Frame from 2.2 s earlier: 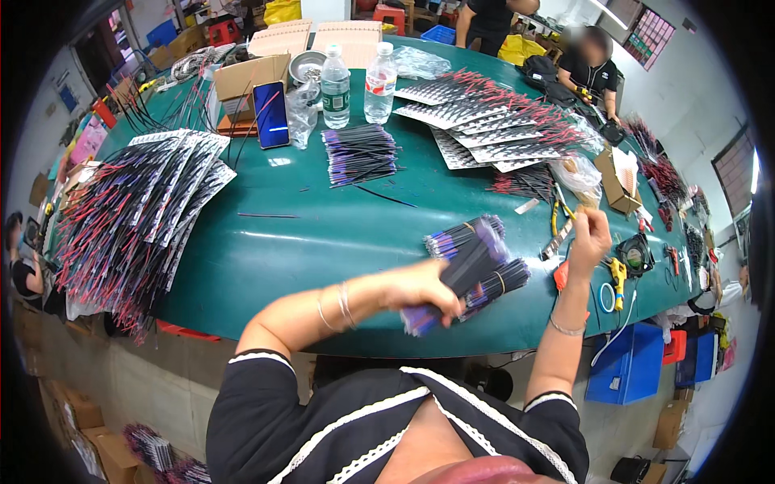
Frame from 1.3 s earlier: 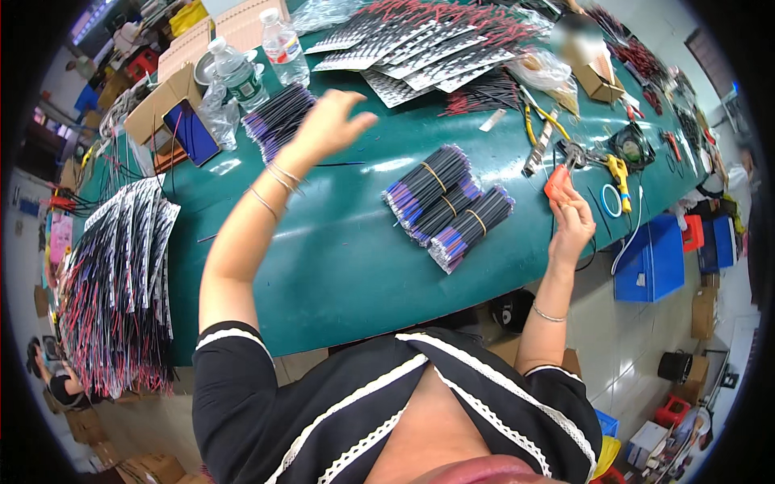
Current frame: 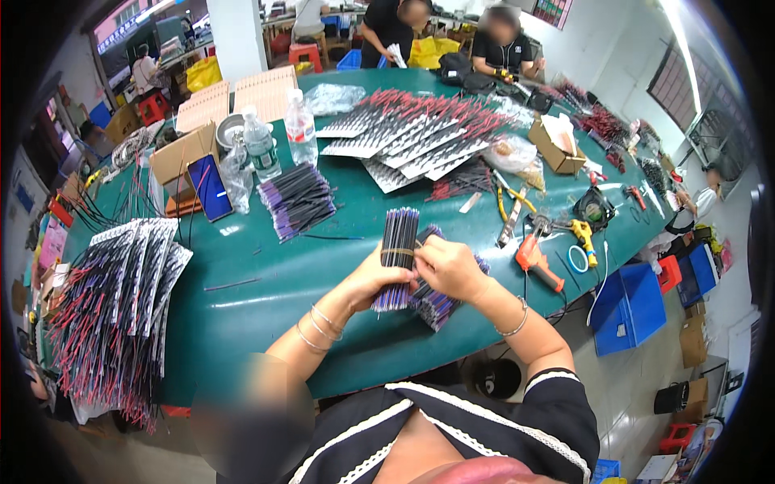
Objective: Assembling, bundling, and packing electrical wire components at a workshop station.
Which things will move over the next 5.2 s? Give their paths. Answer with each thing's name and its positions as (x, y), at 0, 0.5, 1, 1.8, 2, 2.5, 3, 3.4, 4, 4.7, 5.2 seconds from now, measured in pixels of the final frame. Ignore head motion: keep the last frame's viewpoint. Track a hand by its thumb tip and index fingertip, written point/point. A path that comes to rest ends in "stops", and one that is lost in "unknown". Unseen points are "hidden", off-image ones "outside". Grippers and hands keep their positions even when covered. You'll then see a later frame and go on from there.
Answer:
bundle of black and purple wires: (397, 257) (400, 265) (400, 267) (393, 263) (396, 262) (415, 249) (418, 257) (412, 267) (335, 219) (299, 196) hidden
left hand: (414, 274)/(413, 250) (399, 275)/(416, 264) (399, 277)/(424, 271) (383, 266)/(412, 265) (385, 268)/(415, 267) (425, 266)/(424, 240) (422, 264)/(423, 254) (411, 265)/(422, 265) (342, 232)/(342, 204) (325, 226)/(312, 184) (465, 243)/(458, 235)
right hand: (421, 259)/(421, 255) (446, 215)/(447, 213) (422, 266)/(422, 263) (415, 265)/(415, 259) (415, 266)/(418, 262) (427, 245)/(429, 245) (431, 217)/(436, 217) (428, 221)/(432, 219) (470, 188)/(470, 192) (547, 221)/(545, 221) (541, 329)/(539, 331)

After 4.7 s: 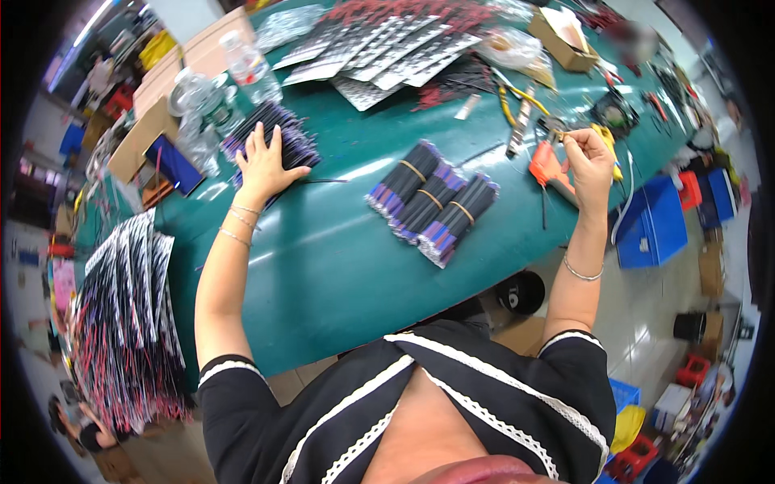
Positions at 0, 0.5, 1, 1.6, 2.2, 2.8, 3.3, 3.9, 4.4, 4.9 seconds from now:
bundle of black and purple wires: (404, 178) (404, 178) (404, 178) (407, 177) (391, 170) (418, 228) (413, 226) (264, 122) hidden hidden
bundle of black and purple wires: (459, 217) (459, 217) (459, 217) (459, 217) (459, 217) (459, 217) (459, 217) (459, 217) (459, 217) (455, 201)
left hand: (305, 167)/(280, 126) (471, 159)/(461, 150) (416, 95)/(416, 91) (412, 172)/(391, 152) (390, 154)/(407, 144) (439, 243)/(443, 197) (427, 244)/(438, 216) (276, 132)/(260, 100) (409, 169)/(400, 129) (459, 204)/(455, 179)
right hand: (567, 137)/(565, 137) (563, 263)/(562, 266) (492, 241)/(491, 236) (502, 243)/(498, 242) (556, 228)/(554, 226) (446, 211)/(443, 202) (443, 157)/(445, 157) (555, 166)/(552, 164) (568, 191)/(566, 193) (502, 209)/(499, 203)

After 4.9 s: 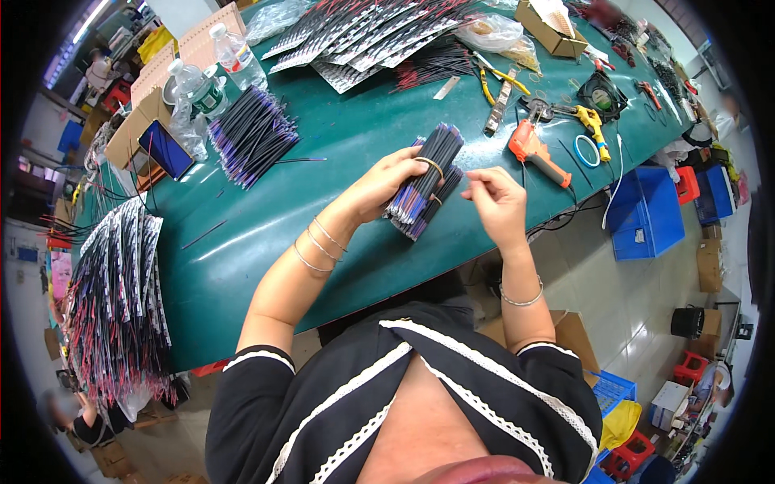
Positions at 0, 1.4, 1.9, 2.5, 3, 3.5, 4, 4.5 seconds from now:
bundle of black and purple wires: (425, 173) (258, 73) (249, 111) hidden hidden hidden hidden hidden
bundle of black and purple wires: (400, 176) (400, 176) (400, 176) (396, 174) (354, 146) (343, 172) (374, 189) (391, 204)
left hand: (428, 174)/(426, 153) (253, 106)/(251, 52) (253, 116)/(245, 84) (406, 183)/(391, 146) (359, 158)/(353, 140) (333, 205)/(322, 189) (372, 184)/(381, 186) (414, 231)/(409, 201)
right hand: (474, 180)/(470, 174) (546, 152)/(545, 157) (560, 184)/(557, 184) (482, 262)/(482, 263) (492, 221)/(495, 213) (493, 241)/(486, 249) (483, 232)/(480, 225) (415, 213)/(415, 208)

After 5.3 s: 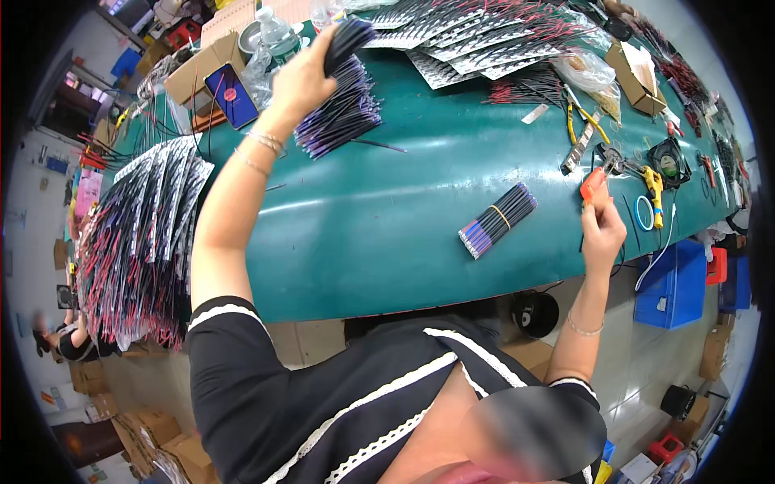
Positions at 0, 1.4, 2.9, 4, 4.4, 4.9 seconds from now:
bundle of black and purple wires: (498, 220) (498, 220) (490, 220) (504, 223) (486, 214) (469, 219)
left hand: (336, 84)/(338, 34) (476, 190)/(525, 208) (492, 238)/(488, 209) (509, 244)/(515, 214) (489, 239)/(496, 209) (460, 250)/(480, 208)
right hand: (589, 205)/(588, 207) (542, 259)/(536, 262) (502, 234)/(506, 230) (538, 200)/(544, 204) (532, 182)/(536, 183) (521, 192)/(525, 191)

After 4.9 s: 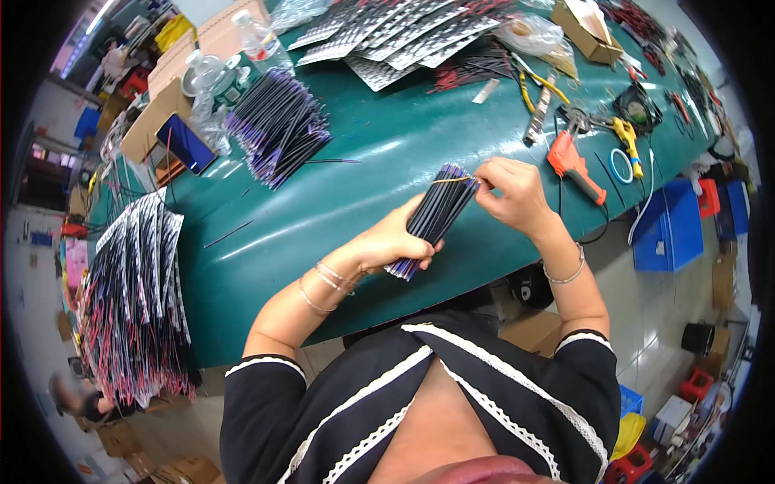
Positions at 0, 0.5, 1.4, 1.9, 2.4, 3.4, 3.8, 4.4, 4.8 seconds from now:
bundle of black and purple wires: (434, 219) (430, 236) (421, 205) (253, 71) hidden hidden hidden hidden hidden
white circuit panel with red and black wires: (339, 21) (339, 21) (339, 21) (339, 21) (354, 16) (376, 10) (356, 4) outside outside
left hand: (431, 252)/(446, 204) (419, 273)/(441, 221) (406, 235)/(414, 181) (249, 93)/(251, 55) (253, 91)/(247, 68) (306, 24)/(309, 28) (301, 25)/(303, 27) outside outside
right hand: (484, 180)/(488, 178) (483, 200)/(487, 198) (472, 161)/(475, 160) (546, 252)/(551, 256) (517, 247)/(514, 251) (510, 279)/(506, 282) (498, 298)/(505, 281) (504, 299)/(500, 300) (542, 310)/(540, 309)

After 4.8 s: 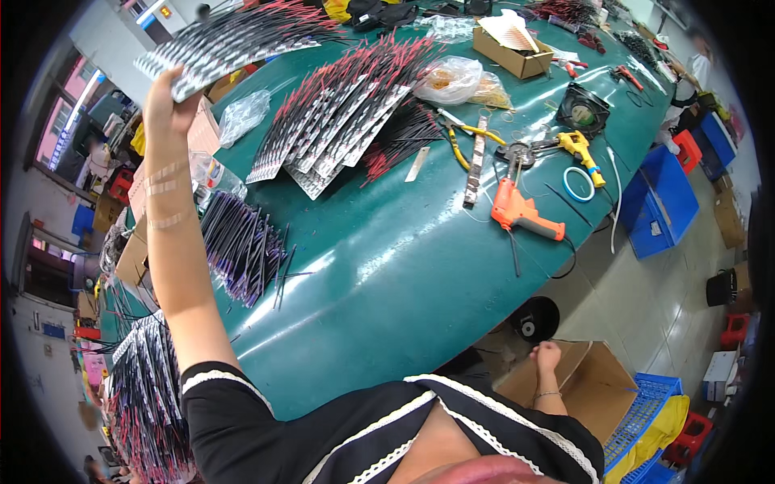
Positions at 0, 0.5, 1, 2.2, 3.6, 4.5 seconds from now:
white circuit panel with red and black wires: (236, 42) (375, 283) (385, 306) (408, 281) stops
orange soldering gun: (516, 209) (515, 207) (567, 184) (458, 292) (472, 275) (475, 280)
left hand: (180, 67)/(184, 60) (292, 335)/(294, 301) (305, 367)/(311, 338) (449, 352)/(444, 333) (220, 208)/(214, 199) (261, 318)/(262, 311)
right hand: (541, 343)/(539, 342) (561, 241)/(565, 215) (577, 219)/(576, 192) (543, 348)/(531, 319) (475, 275)/(460, 253) (480, 278)/(461, 259)

